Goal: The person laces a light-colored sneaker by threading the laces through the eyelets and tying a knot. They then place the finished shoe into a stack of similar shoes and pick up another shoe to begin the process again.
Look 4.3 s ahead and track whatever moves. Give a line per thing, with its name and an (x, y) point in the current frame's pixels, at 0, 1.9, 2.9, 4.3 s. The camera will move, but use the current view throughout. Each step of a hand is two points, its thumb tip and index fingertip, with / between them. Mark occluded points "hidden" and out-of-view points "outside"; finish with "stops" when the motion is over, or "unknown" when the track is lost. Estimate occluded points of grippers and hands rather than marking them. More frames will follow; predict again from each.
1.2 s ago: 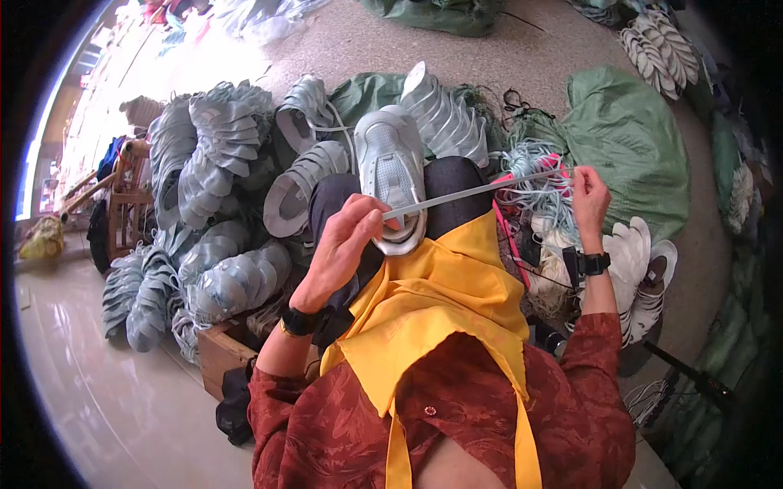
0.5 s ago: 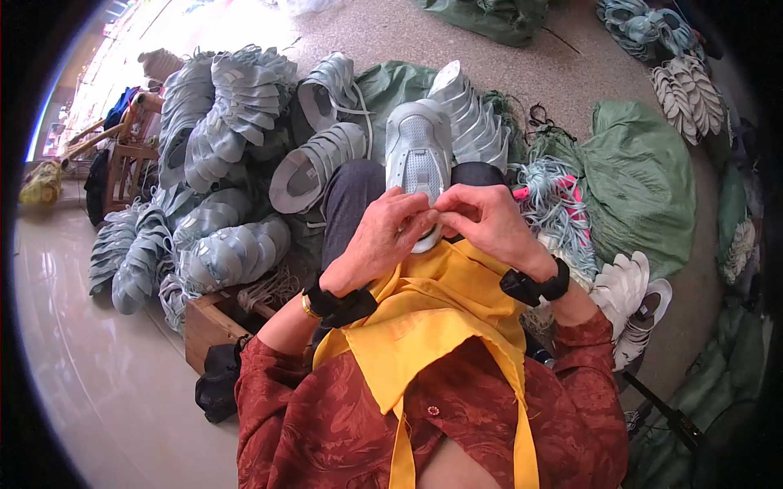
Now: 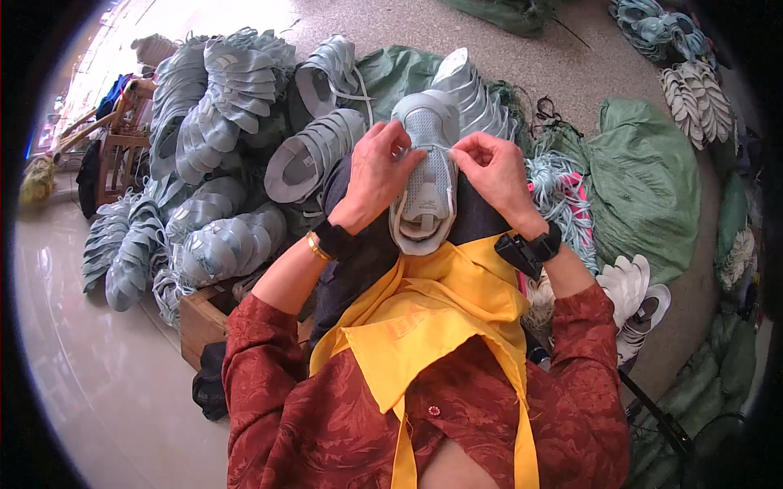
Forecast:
left hand: (419, 152)/(404, 143) (411, 148)/(406, 146) (413, 149)/(415, 141) (339, 162)/(336, 159)
right hand: (453, 151)/(458, 151) (441, 144)/(444, 141) (434, 143)/(439, 140) (469, 146)/(472, 145)

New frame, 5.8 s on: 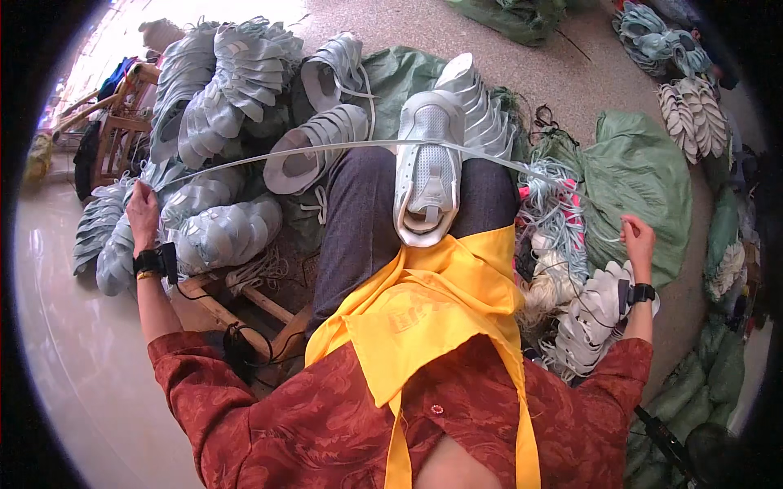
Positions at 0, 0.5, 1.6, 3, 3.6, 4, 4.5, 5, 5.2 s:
left hand: (151, 190)/(146, 187) (151, 197)/(147, 191) (148, 202)/(146, 201) (154, 179)/(151, 179) (357, 205)/(353, 209) (391, 160)/(386, 161) (398, 151)/(396, 151) stops
right hand: (624, 222)/(622, 216) (640, 225)/(639, 218) (652, 248)/(651, 239) (635, 248)/(632, 253) (503, 191)/(495, 185) (459, 143)/(454, 136) (467, 139)/(465, 135) (458, 141)/(459, 137) (456, 143)/(458, 138)

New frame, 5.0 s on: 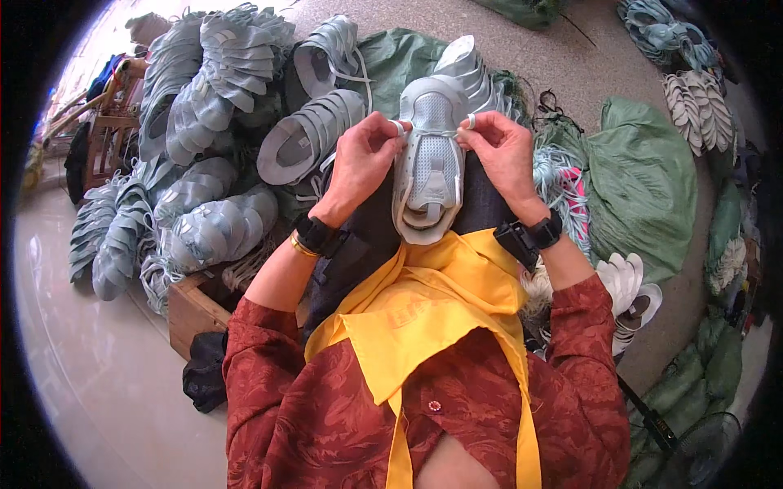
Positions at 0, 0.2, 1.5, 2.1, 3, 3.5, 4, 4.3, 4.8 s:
left hand: (399, 139)/(395, 138) (399, 139)/(395, 137) (412, 132)/(407, 128) (410, 131)/(398, 126) (444, 146)/(420, 126) (433, 150)/(414, 130) (413, 146)/(410, 125) (411, 143)/(410, 131) (410, 140)/(409, 132)
right hand: (463, 130)/(463, 126) (461, 131)/(463, 126) (457, 135)/(460, 130) (455, 135)/(463, 126) (466, 145)/(464, 133) (461, 147)/(460, 144) (435, 167)/(440, 161) (427, 144)/(430, 140) (425, 138)/(433, 135)

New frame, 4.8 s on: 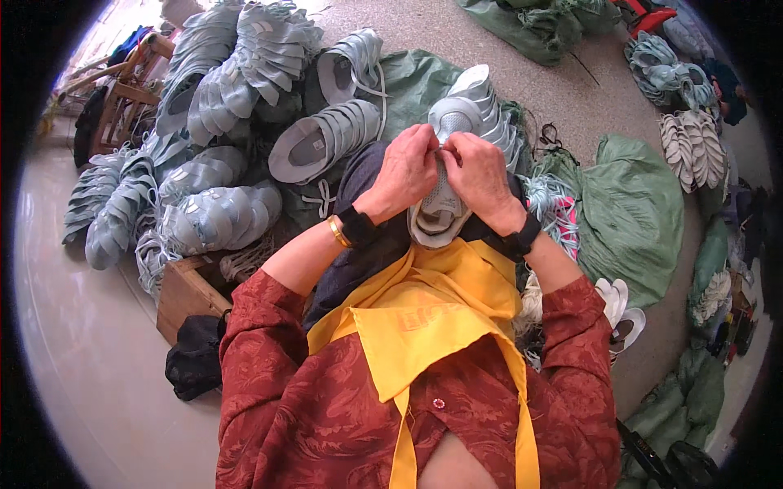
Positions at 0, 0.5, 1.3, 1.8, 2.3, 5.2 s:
pale blue flat shoelace: (442, 148) (467, 170) (503, 139) (501, 131) (491, 138) (523, 163)
left hand: (430, 152)/(430, 144) (440, 161)/(441, 147) (498, 145)/(496, 147) (487, 128)/(489, 132) (487, 144)/(483, 144) (464, 149)/(445, 141)
right hand: (444, 152)/(452, 150) (499, 219)/(508, 223) (524, 125)/(518, 109) (527, 121)/(514, 115) (495, 132)/(491, 132) (763, 238)/(754, 237)

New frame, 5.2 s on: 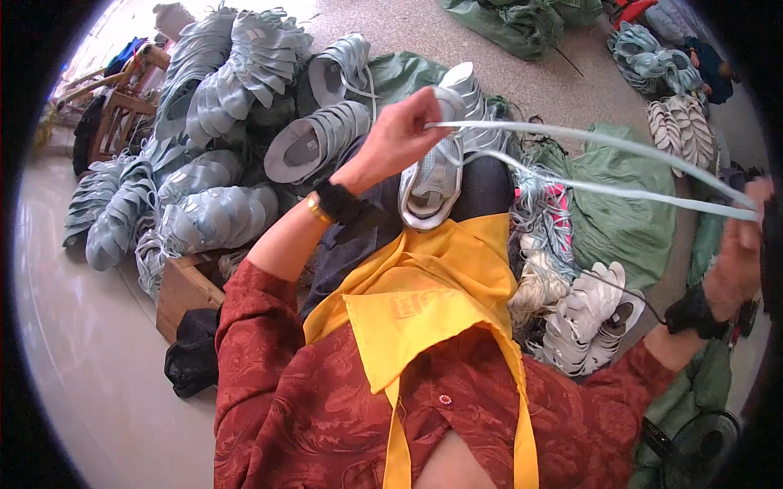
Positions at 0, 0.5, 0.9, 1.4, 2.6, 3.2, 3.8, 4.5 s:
pale blue flat shoelace: (502, 137) (435, 144) stops
left hand: (447, 133)/(429, 125) (328, 173)/(312, 177) (315, 157)/(310, 154) (426, 136)/(420, 129) (428, 136)/(420, 135) (422, 123)/(414, 133) (422, 129)/(414, 134) (420, 138)/(417, 133)
right hand: (750, 187)/(741, 187) (509, 167)/(509, 155) (466, 140)/(461, 134) (470, 138)/(463, 131) (464, 128)/(455, 125) (462, 120)/(451, 122) (461, 123)/(455, 124) (502, 190)/(508, 193)

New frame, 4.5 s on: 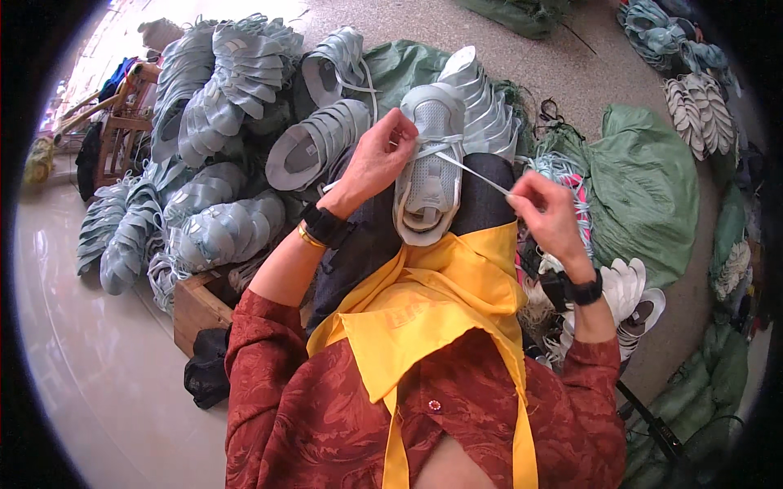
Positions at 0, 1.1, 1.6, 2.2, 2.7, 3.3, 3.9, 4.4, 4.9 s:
left hand: (416, 142)/(412, 137) (379, 174)/(371, 166) (408, 148)/(393, 144) (406, 161)/(400, 153) (393, 162)/(391, 157) (384, 156)/(381, 153) (259, 184)/(255, 181) (158, 217)/(156, 219) (154, 211)/(153, 211)
right hand: (509, 196)/(515, 200) (474, 169)/(479, 164) (442, 141)/(446, 134) (437, 144)/(443, 138) (454, 162)/(457, 152) (487, 155)/(487, 152) (601, 204)/(601, 199) (636, 236)/(637, 231) (630, 241)/(629, 241)

